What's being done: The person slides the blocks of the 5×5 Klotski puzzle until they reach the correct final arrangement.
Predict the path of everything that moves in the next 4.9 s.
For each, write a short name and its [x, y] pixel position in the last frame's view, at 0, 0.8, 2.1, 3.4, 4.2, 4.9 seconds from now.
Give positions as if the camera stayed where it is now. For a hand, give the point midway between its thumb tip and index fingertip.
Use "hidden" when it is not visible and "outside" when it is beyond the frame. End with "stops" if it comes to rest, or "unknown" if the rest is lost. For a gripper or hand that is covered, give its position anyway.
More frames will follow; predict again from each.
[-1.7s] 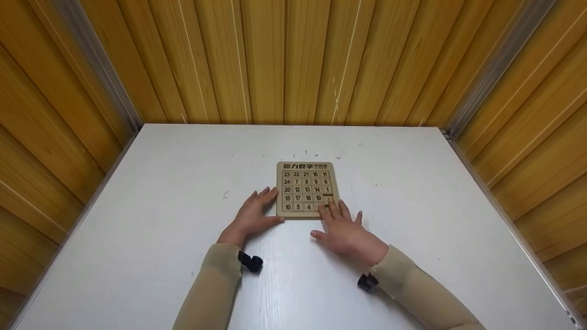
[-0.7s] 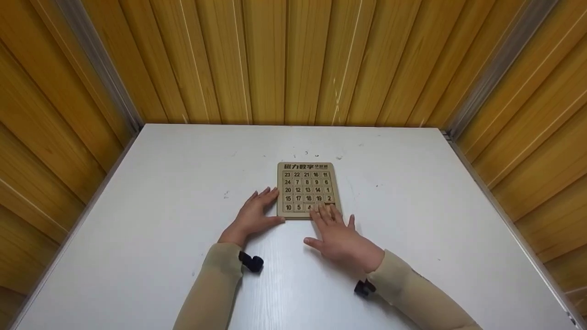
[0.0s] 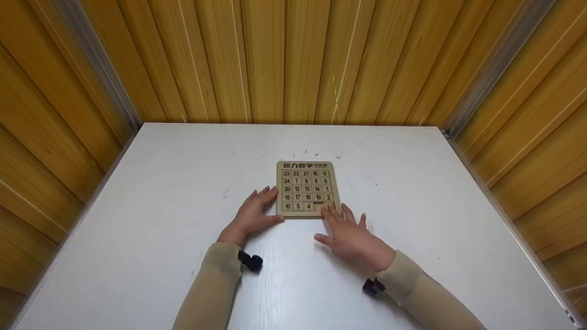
right hand: [324, 224] [304, 227] [314, 226] unknown

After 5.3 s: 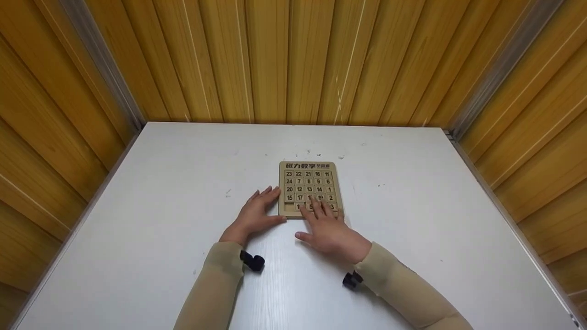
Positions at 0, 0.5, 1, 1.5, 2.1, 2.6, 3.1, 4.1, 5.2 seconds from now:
right hand: [303, 221] [302, 213] [296, 205] [295, 211] [295, 210] [294, 196] stops

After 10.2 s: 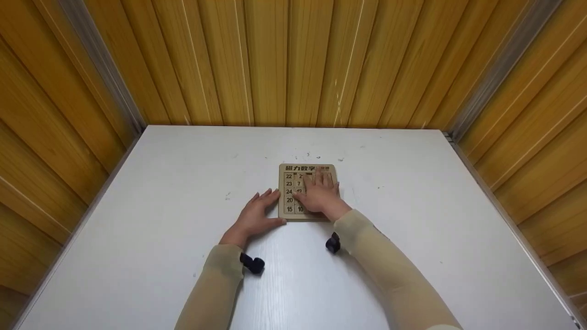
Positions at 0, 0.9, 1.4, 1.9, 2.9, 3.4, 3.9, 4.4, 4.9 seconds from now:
right hand: [304, 185] [317, 185] unknown

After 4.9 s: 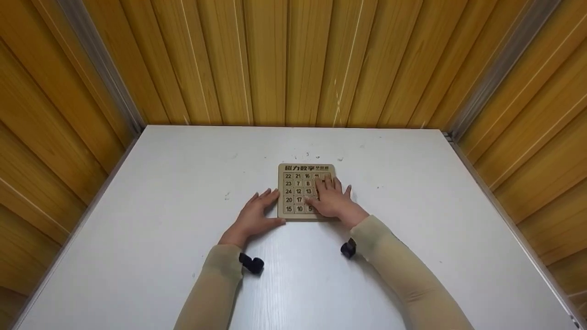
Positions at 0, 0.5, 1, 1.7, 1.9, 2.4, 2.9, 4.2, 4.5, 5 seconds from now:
right hand: [316, 189] [319, 200] [321, 206] unknown

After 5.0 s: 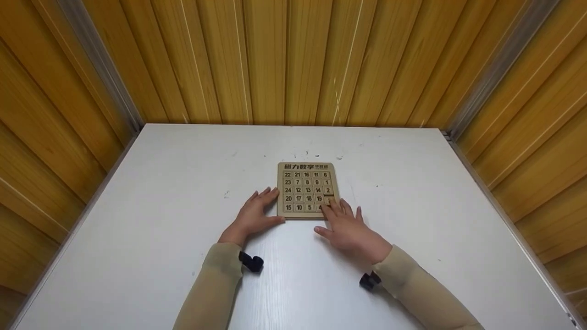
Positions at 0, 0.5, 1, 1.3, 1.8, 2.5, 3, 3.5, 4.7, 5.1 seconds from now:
right hand: [324, 218] [323, 216] [314, 227] [317, 227] [324, 227] [310, 225] [308, 226] [316, 226] [298, 228] unknown

